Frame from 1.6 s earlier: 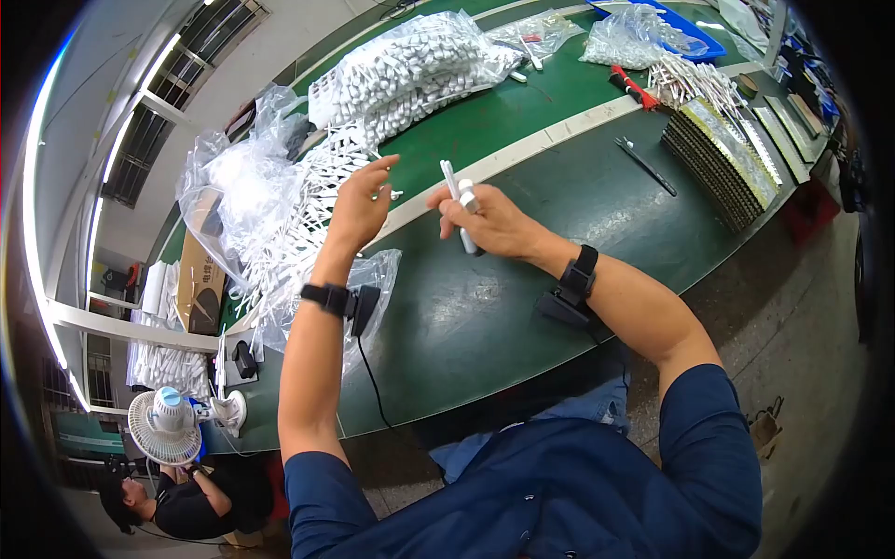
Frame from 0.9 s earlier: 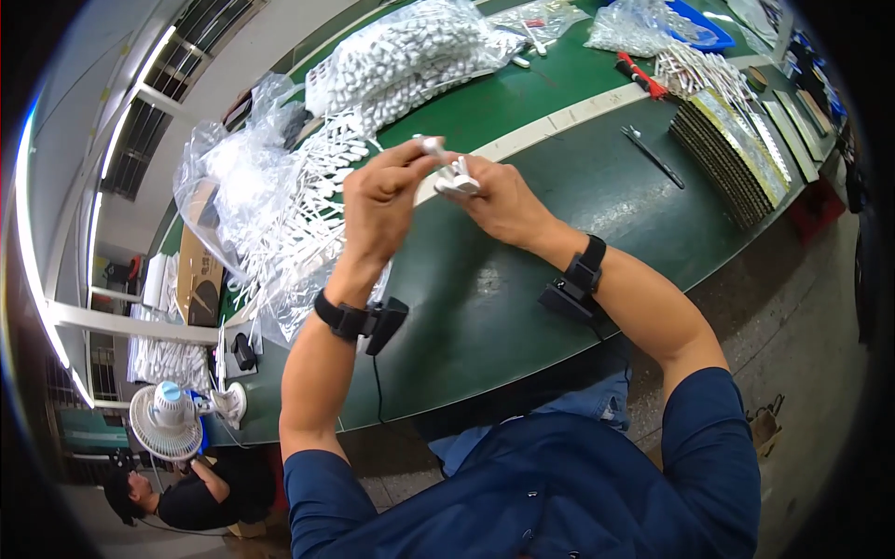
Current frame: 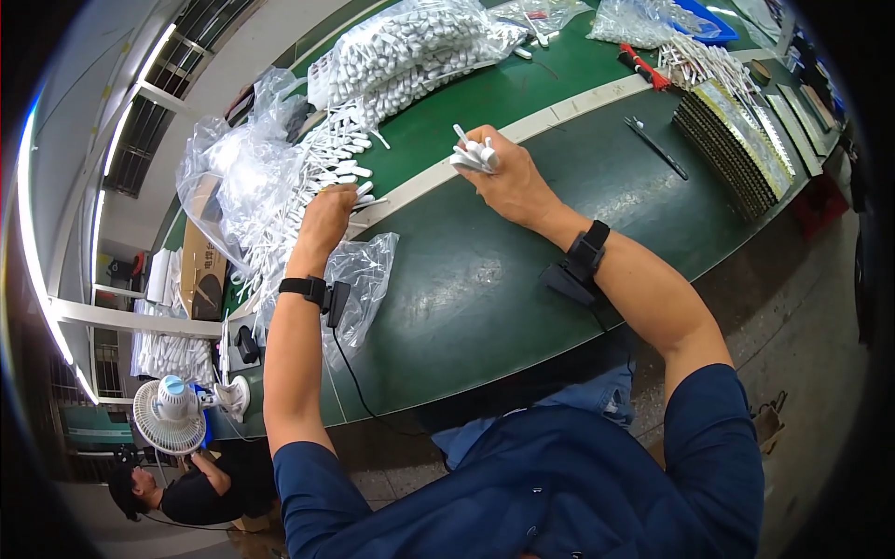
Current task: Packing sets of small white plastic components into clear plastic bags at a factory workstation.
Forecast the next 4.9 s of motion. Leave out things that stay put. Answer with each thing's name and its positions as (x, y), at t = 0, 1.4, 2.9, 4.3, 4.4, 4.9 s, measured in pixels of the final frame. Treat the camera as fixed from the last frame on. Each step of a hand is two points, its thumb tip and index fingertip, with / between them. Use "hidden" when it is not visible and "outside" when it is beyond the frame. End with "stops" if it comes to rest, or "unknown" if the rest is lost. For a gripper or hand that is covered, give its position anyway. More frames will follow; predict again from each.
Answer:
bundle of white plastic components: (475, 154) (462, 164) (462, 166) (460, 164) (463, 163) (470, 160)
left hand: (347, 205)/(353, 200) (364, 176)/(367, 160) (348, 174)/(357, 162) (346, 194)/(352, 188) (333, 202)/(342, 199) (383, 175)/(379, 184)
right hand: (456, 167)/(468, 151) (455, 185)/(449, 178) (448, 188)/(445, 185) (453, 188)/(447, 179) (457, 187)/(449, 177) (448, 183)/(441, 166)

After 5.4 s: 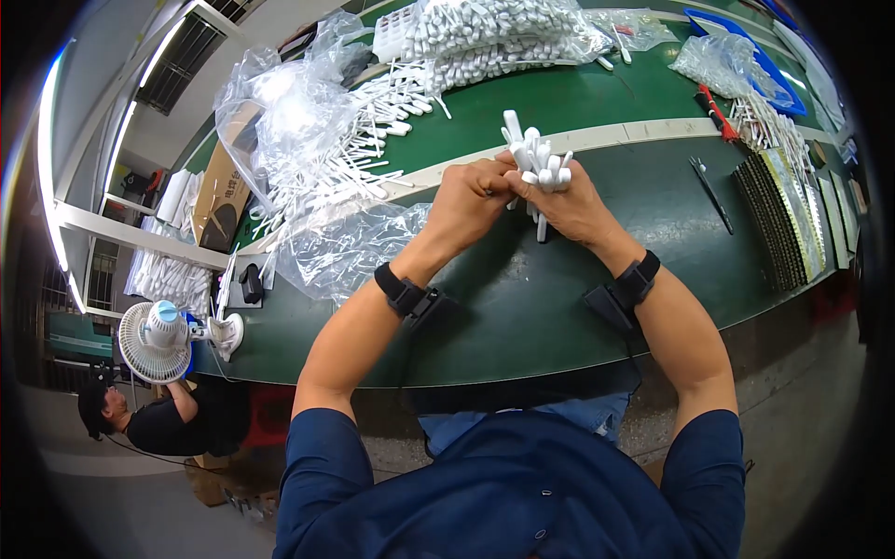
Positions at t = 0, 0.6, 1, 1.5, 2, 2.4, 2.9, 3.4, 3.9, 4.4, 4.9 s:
left hand: (515, 193)/(513, 191) (382, 182)/(384, 188) (381, 173)/(388, 175) (502, 154)/(508, 153) (399, 160)/(396, 159) (383, 165)/(385, 168) (508, 152)/(508, 157) (504, 190)/(509, 186) (444, 169)/(453, 163) (390, 146)/(396, 146) (388, 123)/(390, 122)

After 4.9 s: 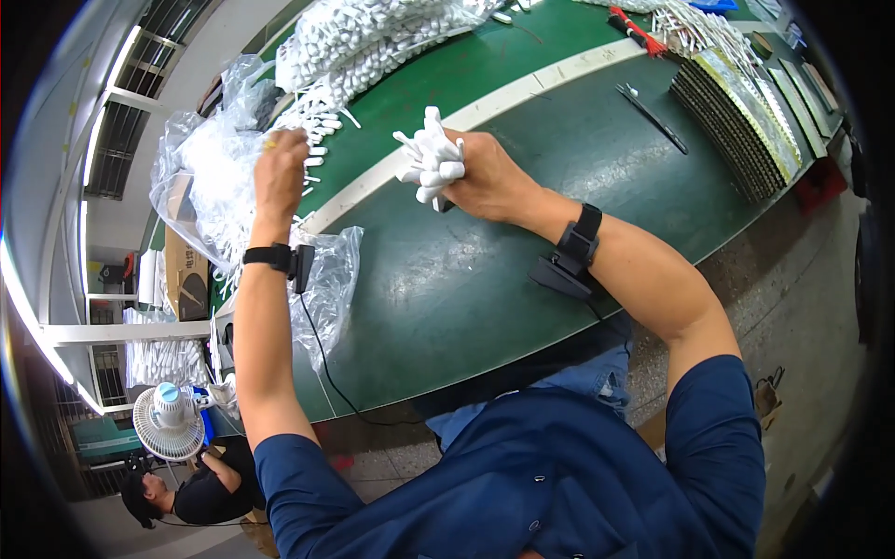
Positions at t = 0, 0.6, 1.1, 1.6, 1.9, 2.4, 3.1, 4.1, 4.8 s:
bundle of white plastic components: (434, 158) (427, 153) (437, 156) (449, 176) (394, 292) (413, 285) (360, 261) (412, 179) (485, 49)
flat clear plastic bag: (322, 288) (322, 288) (322, 288) (322, 288) (306, 304) (303, 317) (304, 312) (436, 269) (548, 74)
left hand: (303, 150)/(305, 149) (400, 161)/(404, 153) (405, 229)/(389, 218) (325, 326)/(323, 334) (366, 312)/(363, 326) (356, 296)/(358, 310) (431, 343)/(427, 353) (544, 418)/(531, 417) (584, 270)/(568, 261)
right hand: (425, 178)/(422, 159) (427, 170)/(411, 151) (429, 183)/(421, 164) (438, 189)/(427, 173) (407, 309)/(392, 289) (433, 298)/(426, 293) (367, 259)/(370, 264) (391, 177)/(392, 168) (483, 43)/(483, 41)

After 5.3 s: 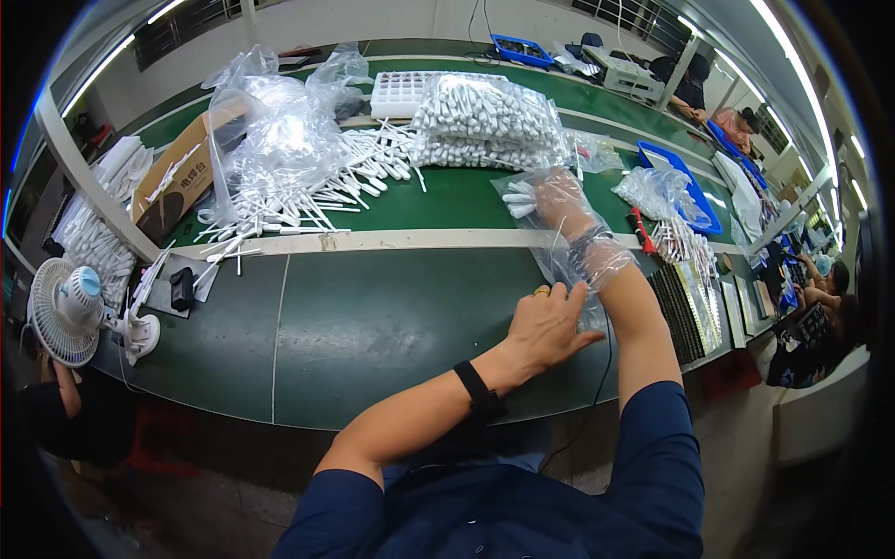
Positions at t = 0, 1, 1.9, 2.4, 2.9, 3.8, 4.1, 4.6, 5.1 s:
large crumpled clear plastic bag: (275, 133) (275, 133) (275, 133) (269, 134) (258, 138) (199, 185) stops
left hand: (591, 325)/(574, 299) (572, 307)/(567, 304) (428, 247)/(425, 238) (325, 163)/(298, 134) (304, 160)/(297, 131) (198, 218)/(201, 213) (208, 197)/(213, 180) (314, 224)/(317, 225) (373, 224)/(379, 230)
right hand: (540, 195)/(543, 195) (552, 224)/(552, 217) (559, 247)/(549, 220) (569, 385)/(562, 371) (450, 352)/(444, 344) (445, 347)/(440, 340) (449, 348)/(445, 340) (442, 341)/(438, 334) (431, 289)/(434, 257)

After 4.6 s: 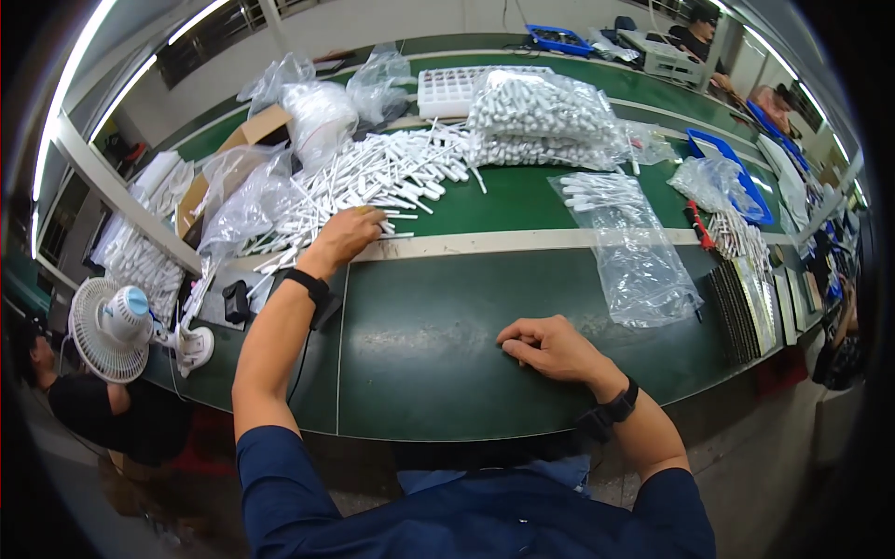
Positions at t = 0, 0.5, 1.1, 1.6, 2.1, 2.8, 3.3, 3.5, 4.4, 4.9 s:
bundle of white plastic components: hidden (446, 248) (532, 269) (530, 282) (532, 283) (537, 273) (545, 288) (524, 279) (523, 284) (531, 284)
left hand: (369, 231)/(372, 231) (437, 231)/(443, 236) (438, 260)/(443, 261) (381, 223)/(382, 221) (505, 295)/(510, 288) (378, 234)/(374, 234) (514, 289)/(509, 293) (470, 281)/(456, 289) (381, 255)/(387, 251) (477, 270)/(485, 274)
right hand: (510, 346)/(505, 339) (500, 295)/(500, 261) (514, 264)/(501, 264) (511, 272)/(496, 282) (522, 273)/(503, 263) (513, 269)/(510, 272) (524, 274)/(508, 251) (509, 278)/(501, 270) (501, 281)/(499, 283) (505, 276)/(493, 264)

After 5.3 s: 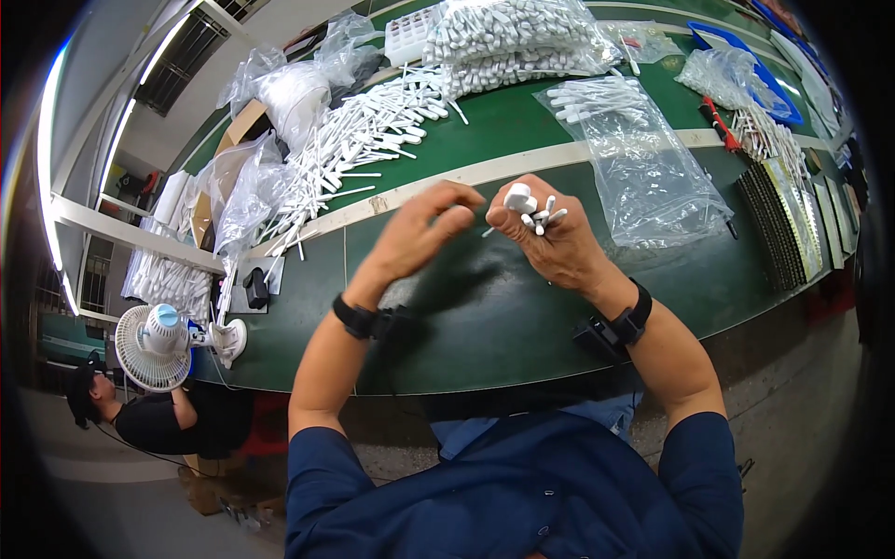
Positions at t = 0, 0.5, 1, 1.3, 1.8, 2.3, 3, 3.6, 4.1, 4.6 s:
bundle of white plastic components: (531, 212) (503, 210) (536, 193) (528, 197) (525, 211) (524, 203) (529, 195) (514, 208) (506, 211) (513, 203)
left hand: (468, 212)/(476, 205) (355, 187)/(365, 184) (349, 198)/(354, 201) (358, 184)/(365, 187) (480, 207)/(482, 207) (333, 187)/(337, 186) (398, 162)/(397, 167) (456, 195)/(459, 196) (320, 220)/(321, 217) (306, 201)/(303, 204)
right hand: (494, 213)/(503, 214) (481, 223)/(500, 222) (498, 194)/(517, 220) (494, 198)/(494, 206) (491, 221)/(488, 200) (489, 211)/(497, 212) (495, 200)/(501, 207) (494, 225)/(498, 218) (486, 227)/(491, 221) (489, 216)/(498, 214)

